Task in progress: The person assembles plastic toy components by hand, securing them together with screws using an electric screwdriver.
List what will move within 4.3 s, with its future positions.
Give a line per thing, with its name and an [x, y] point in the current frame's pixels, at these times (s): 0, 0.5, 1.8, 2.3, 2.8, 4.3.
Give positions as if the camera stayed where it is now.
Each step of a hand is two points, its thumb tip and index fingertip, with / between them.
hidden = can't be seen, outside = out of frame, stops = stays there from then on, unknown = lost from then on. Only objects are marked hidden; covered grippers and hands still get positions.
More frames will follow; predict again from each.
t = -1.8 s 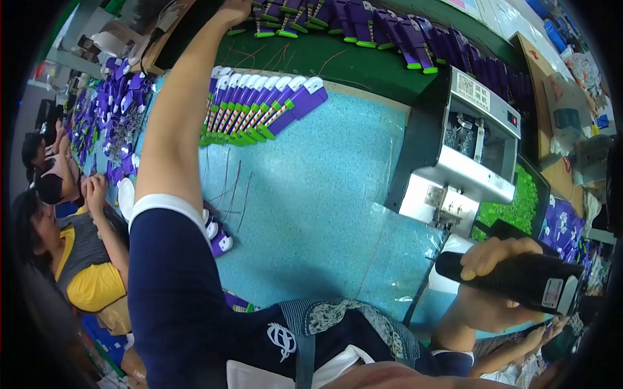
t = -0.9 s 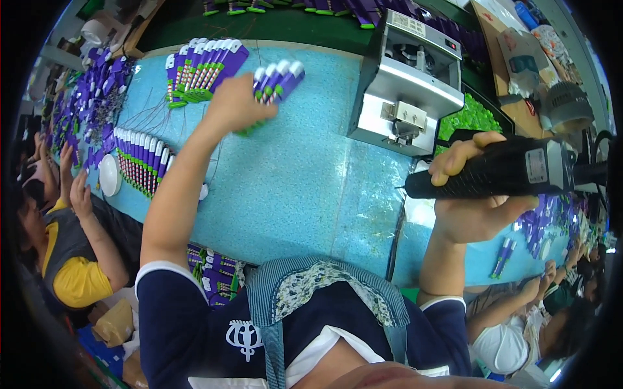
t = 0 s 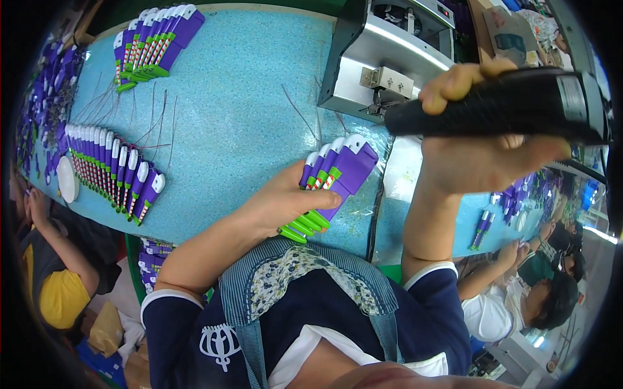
black electric screwdriver: [501, 107] [486, 147] [491, 99] [461, 131] [489, 112] [493, 129]
bunch of purple toy knives: [331, 185] [333, 188] [343, 184] [343, 189] [346, 188] [331, 172]
left hand: [342, 198]/[338, 179] [346, 204]/[341, 171] [358, 196]/[349, 167] [360, 199]/[354, 171] [362, 199]/[353, 171] [355, 195]/[346, 168]
right hand: [555, 156]/[499, 63] [547, 211]/[475, 100] [564, 171]/[499, 49] [538, 186]/[446, 86] [565, 186]/[499, 64] [571, 209]/[516, 75]

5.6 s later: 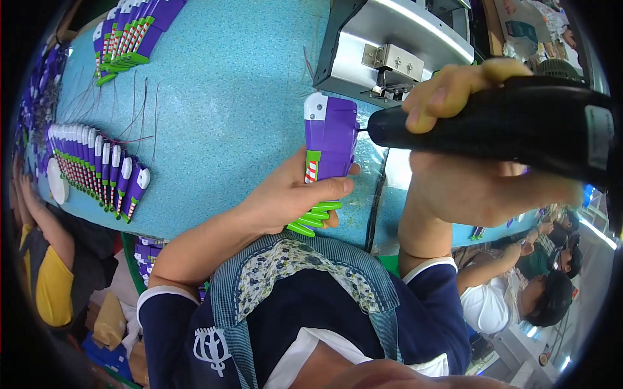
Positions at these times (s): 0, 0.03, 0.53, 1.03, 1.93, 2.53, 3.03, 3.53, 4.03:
black electric screwdriver: [496, 126] [501, 121] [500, 136] [494, 108] [485, 136] [490, 153] [484, 179] [470, 179] [461, 176]
bunch of purple toy knives: [326, 160] [327, 161] [323, 158] [322, 149] [317, 154] outside outside hidden hidden
bunch of purple toy knives: [146, 31] [146, 31] [146, 31] [146, 31] [146, 31] [146, 31] [146, 31] [146, 31] [80, 47]
left hand: [354, 186]/[341, 155] [353, 186]/[342, 159] [354, 181]/[346, 160] [355, 176]/[348, 154] [350, 176]/[339, 153] outside outside [149, 0]/outside [138, 60]/[113, 40]
right hand: [568, 216]/[509, 59] [573, 216]/[516, 55] [570, 222]/[516, 73] [584, 194]/[507, 40] [549, 209]/[473, 74] [534, 219]/[465, 100] [521, 230]/[458, 136] [501, 242]/[441, 127] [487, 233]/[434, 125]

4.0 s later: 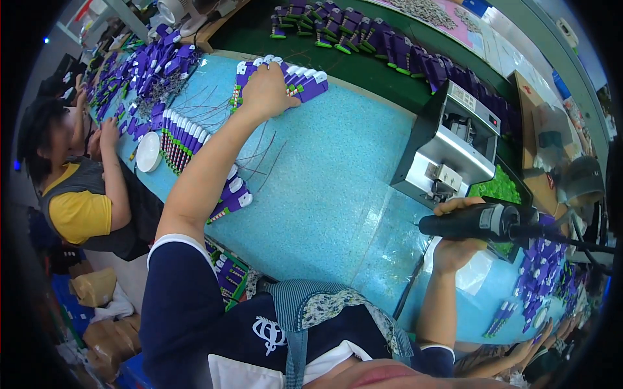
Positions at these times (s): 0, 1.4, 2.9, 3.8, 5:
black electric screwdriver: [472, 224] [498, 237] [498, 214] [498, 222] [472, 229]
bunch of purple toy knives: [294, 89] [384, 247] [395, 246] stops
left hand: [295, 104]/[277, 78] [396, 257]/[400, 235] [408, 255]/[409, 232] [409, 258]/[411, 236] [410, 261]/[411, 239]
right hand: [479, 251]/[465, 198] [538, 292]/[508, 197] [547, 268]/[510, 179] [544, 273]/[509, 185] [521, 275]/[478, 188]

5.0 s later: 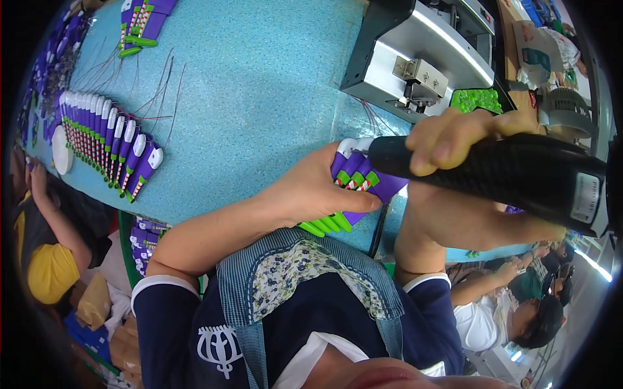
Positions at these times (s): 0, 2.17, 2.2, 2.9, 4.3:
black electric screwdriver: [494, 173] [534, 133] [533, 138] [534, 140] [514, 169]
bunch of purple toy knives: [355, 187] [351, 162] [350, 162] [352, 162] [345, 157]
left hand: [382, 207]/[376, 172] [370, 185]/[355, 157] [370, 185]/[356, 156] [372, 186]/[362, 162] [368, 178]/[362, 157]
right hand: [556, 248]/[510, 107] [574, 221]/[552, 91] [573, 226]/[552, 99] [579, 224]/[550, 90] [558, 247]/[522, 114]

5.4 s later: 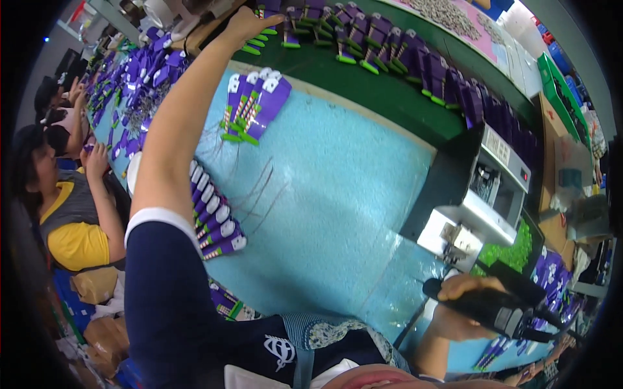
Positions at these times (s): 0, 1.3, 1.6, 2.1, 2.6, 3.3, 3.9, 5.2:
black electric screwdriver: [482, 305] [481, 299] [484, 300] [481, 296] [481, 301] [537, 285] [499, 332] [537, 307]
bunch of purple toy knives: [261, 24] [273, 21] [273, 21] [273, 21] [273, 21] hidden hidden hidden
bunch of purple toy knives: [261, 105] [268, 97] [274, 92] [288, 82] [310, 100] [376, 300] [384, 309] [390, 307]
left hand: [287, 26]/[265, 23] [273, 111]/[253, 107] [280, 113]/[261, 106] [297, 98]/[276, 90] [315, 122]/[288, 99] [385, 312]/[385, 286] [398, 324]/[396, 295] [403, 320]/[403, 295]
right hand: [494, 343]/[491, 275] [495, 333]/[484, 267] [498, 333]/[487, 266] [492, 329]/[482, 264] [491, 334]/[482, 267] [545, 344]/[550, 247] [514, 378]/[511, 298] unknown

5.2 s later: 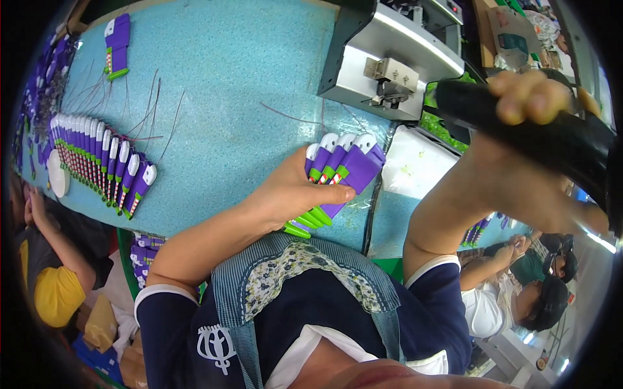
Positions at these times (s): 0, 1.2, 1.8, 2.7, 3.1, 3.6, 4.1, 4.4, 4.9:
black electric screwdriver: [526, 131] [481, 155] [501, 122] [507, 110] [459, 153] [497, 178] [518, 115] [514, 159] [508, 137]
bunch of purple toy knives: [336, 183] [340, 183] [342, 179] [344, 174] [338, 184] [338, 171] [322, 158] [329, 166] [333, 163]
left hand: [357, 194]/[348, 166] [360, 197]/[353, 170] [363, 192]/[355, 162] [363, 189]/[345, 156] [369, 201]/[362, 165] [358, 184]/[346, 150] [349, 177]/[340, 159] [353, 183]/[346, 167] [356, 183]/[347, 160]
right hand: [591, 240]/[580, 82] [538, 221]/[479, 99] [557, 209]/[519, 79] [567, 197]/[520, 61] [530, 227]/[450, 90] [563, 262]/[542, 128] [565, 212]/[536, 67] [566, 252]/[550, 99] [565, 226]/[533, 82]

